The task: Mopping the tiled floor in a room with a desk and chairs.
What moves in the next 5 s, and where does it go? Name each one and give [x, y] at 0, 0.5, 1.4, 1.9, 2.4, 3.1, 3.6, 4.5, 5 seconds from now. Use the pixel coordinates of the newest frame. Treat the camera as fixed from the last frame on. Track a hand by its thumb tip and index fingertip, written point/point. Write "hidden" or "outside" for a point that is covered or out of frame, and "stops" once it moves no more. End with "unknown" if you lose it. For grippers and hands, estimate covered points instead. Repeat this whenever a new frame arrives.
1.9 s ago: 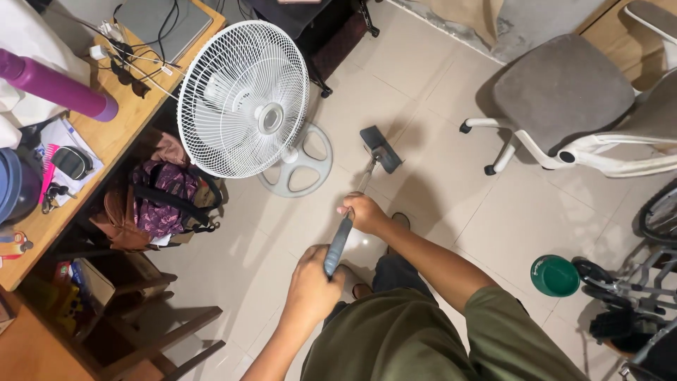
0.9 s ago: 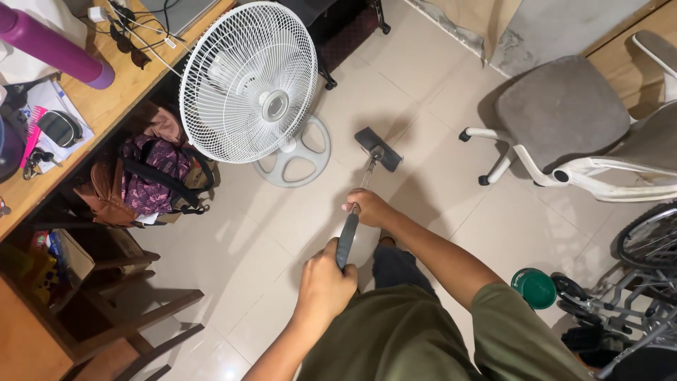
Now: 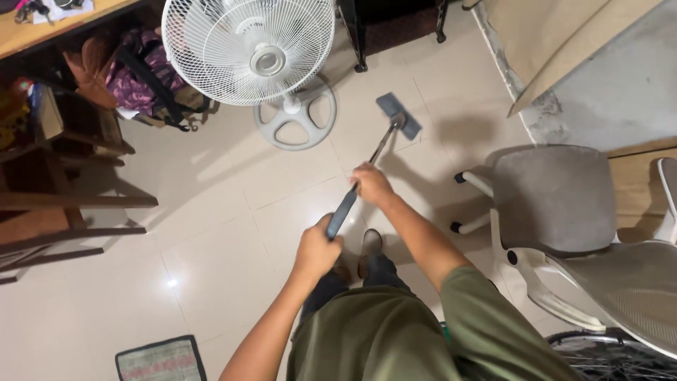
grey flat mop: [372, 160] [383, 180] [498, 49] [417, 88] [505, 45] [527, 32] [498, 37] [491, 44] [474, 40]
left hand: [338, 237]/[338, 220] [355, 259]/[355, 239] [479, 106]/[476, 94] [414, 138]/[396, 135] [487, 90]/[484, 77] [521, 84]/[523, 66] [512, 82]/[501, 66] [509, 97]/[505, 75] [476, 94]/[475, 77]
right hand: [350, 180]/[355, 182] [357, 210]/[360, 208] [461, 90]/[463, 87] [380, 142]/[384, 138] [469, 89]/[465, 88] [499, 78]/[496, 74] [455, 80]/[469, 85] [458, 88]/[465, 87] [441, 80]/[445, 80]

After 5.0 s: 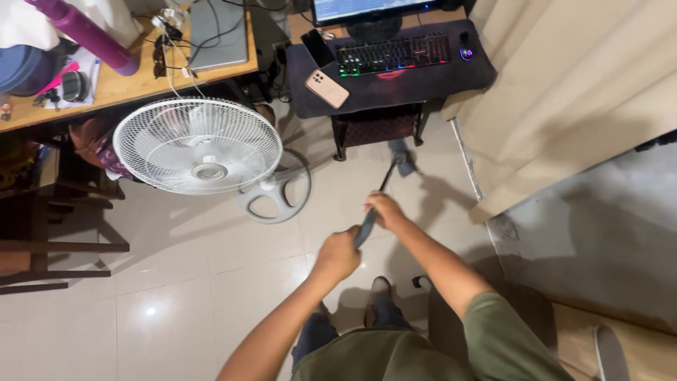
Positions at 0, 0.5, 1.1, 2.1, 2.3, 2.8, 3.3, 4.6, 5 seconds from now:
grey flat mop: [382, 187] [325, 196] [359, 210] [270, 226] [293, 231] [403, 215] [401, 232] [309, 273] [410, 287]
left hand: [353, 251]/[359, 232] [298, 266]/[302, 251] [304, 277]/[324, 246] [201, 300]/[195, 287] [222, 298]/[223, 283] [357, 259]/[352, 254] [354, 277]/[348, 272] [229, 359]/[222, 352] [345, 350]/[344, 332]
right hand: [365, 207]/[369, 207] [324, 206]/[326, 207] [346, 237]/[344, 233] [252, 252]/[260, 255] [280, 259]/[284, 257] [387, 235]/[386, 227] [374, 256]/[375, 248] [279, 292]/[287, 296] [387, 300]/[384, 295]

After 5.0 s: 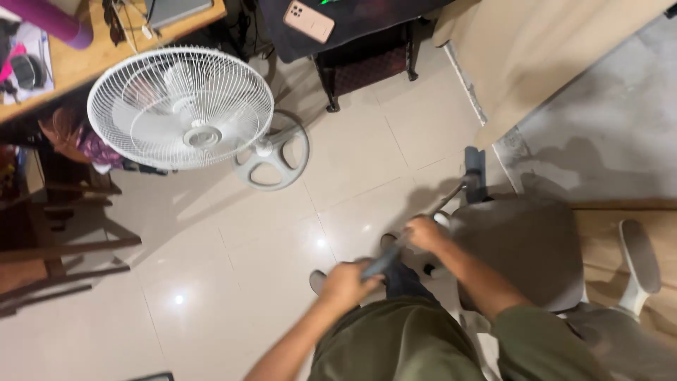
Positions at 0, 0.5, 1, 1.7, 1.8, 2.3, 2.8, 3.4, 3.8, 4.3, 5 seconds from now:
grey flat mop: [432, 213] [310, 243] [342, 236] [399, 196] [387, 199] [283, 226] [286, 214] [289, 135] [288, 101] [287, 100] [285, 92]
left hand: [380, 278]/[376, 263] [249, 344]/[244, 332] [275, 321]/[274, 308] [367, 273]/[356, 267] [349, 276]/[337, 270] [257, 325]/[249, 323] [288, 291]/[276, 280] [298, 198]/[288, 184] [301, 157]/[293, 146] [303, 158]/[296, 148] [305, 148]/[295, 136]
right hand: [408, 234]/[405, 230] [296, 264]/[300, 265] [331, 256]/[331, 253] [384, 212]/[387, 217] [372, 214]/[377, 213] [289, 243]/[287, 243] [285, 237]/[293, 216] [294, 173]/[292, 159] [292, 126]/[291, 119] [289, 118]/[294, 121] [292, 118]/[293, 117]

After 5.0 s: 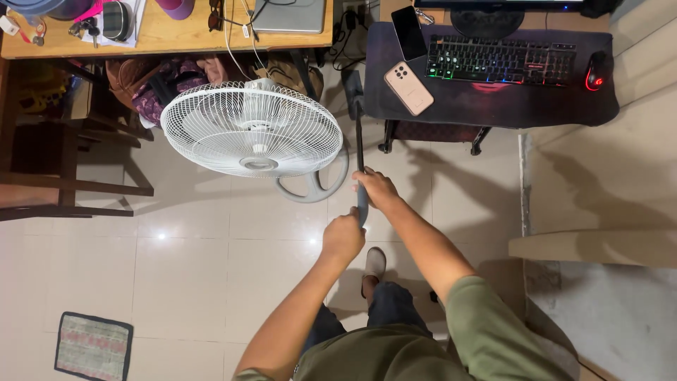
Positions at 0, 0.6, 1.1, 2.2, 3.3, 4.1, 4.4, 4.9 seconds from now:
grey flat mop: [361, 161] [365, 175] [288, 300] [373, 249] [326, 274] [336, 259] [352, 244] [384, 258]
left hand: [359, 232]/[353, 213] [359, 253]/[352, 237] outside [341, 341]/[335, 322] [292, 375]/[284, 356] [319, 360]/[310, 348] [344, 337]/[338, 329] [368, 349]/[357, 345]
right hand: [355, 184]/[355, 181] [358, 207]/[360, 195] [278, 323]/[283, 318] [358, 268]/[356, 265] [319, 292]/[318, 289] [326, 273]/[330, 277] [341, 265]/[350, 261] [366, 281]/[375, 274]

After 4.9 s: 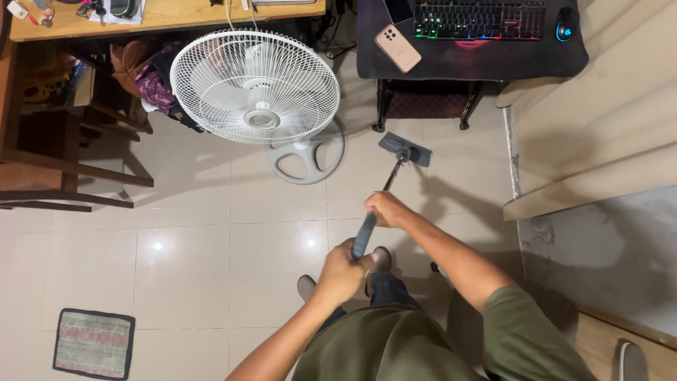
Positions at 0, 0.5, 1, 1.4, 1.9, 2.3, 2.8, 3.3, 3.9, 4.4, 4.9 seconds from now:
grey flat mop: [386, 187] [296, 233] [359, 212] [430, 182] [485, 181] [470, 182] [464, 189] [466, 194] [416, 201] [280, 264] [311, 262]
left hand: [377, 255]/[367, 257] [234, 316]/[228, 307] [311, 290]/[309, 275] [402, 248]/[398, 233] [450, 235]/[448, 220] [430, 240]/[434, 228] [433, 256]/[427, 240] [451, 268]/[438, 254] [378, 261]/[362, 257] [207, 355]/[200, 344] [266, 363]/[266, 345]
right hand: [370, 221]/[378, 213] [276, 263]/[281, 258] [340, 243]/[341, 240] [404, 209]/[405, 209] [454, 202]/[455, 203] [437, 203]/[448, 207] [440, 217]/[439, 216] [434, 219]/[442, 222] [386, 222]/[383, 219] [259, 288]/[262, 288] [294, 286]/[306, 285]

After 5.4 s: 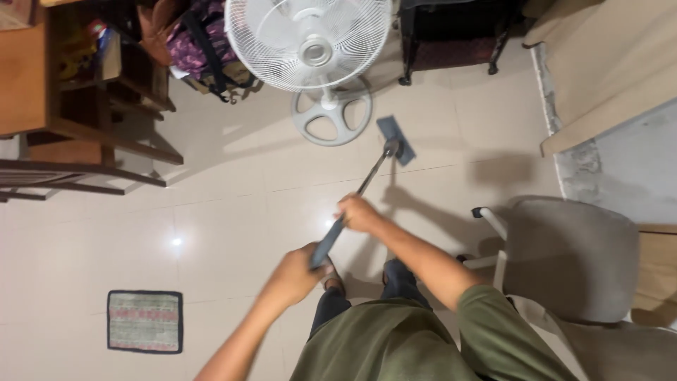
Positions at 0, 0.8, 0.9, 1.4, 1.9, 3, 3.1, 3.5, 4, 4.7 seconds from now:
grey flat mop: [360, 192] [263, 209] [284, 203] [435, 202] [494, 188] [398, 214] [397, 214] [405, 220] [422, 213] [482, 211]
left hand: [330, 268]/[324, 254] [234, 297]/[228, 283] [250, 292]/[243, 281] [393, 269]/[388, 251] [450, 245]/[445, 232] [340, 273]/[338, 255] [338, 274]/[335, 256] [348, 287]/[359, 264] [378, 286]/[381, 261] [442, 270]/[444, 250]
right hand: [335, 217]/[345, 215] [263, 240]/[271, 235] [279, 237]/[290, 232] [398, 218]/[399, 215] [449, 200]/[459, 205] [354, 221]/[372, 232] [354, 222]/[370, 232] [365, 234]/[375, 239] [393, 232]/[394, 233] [443, 230]/[446, 228]

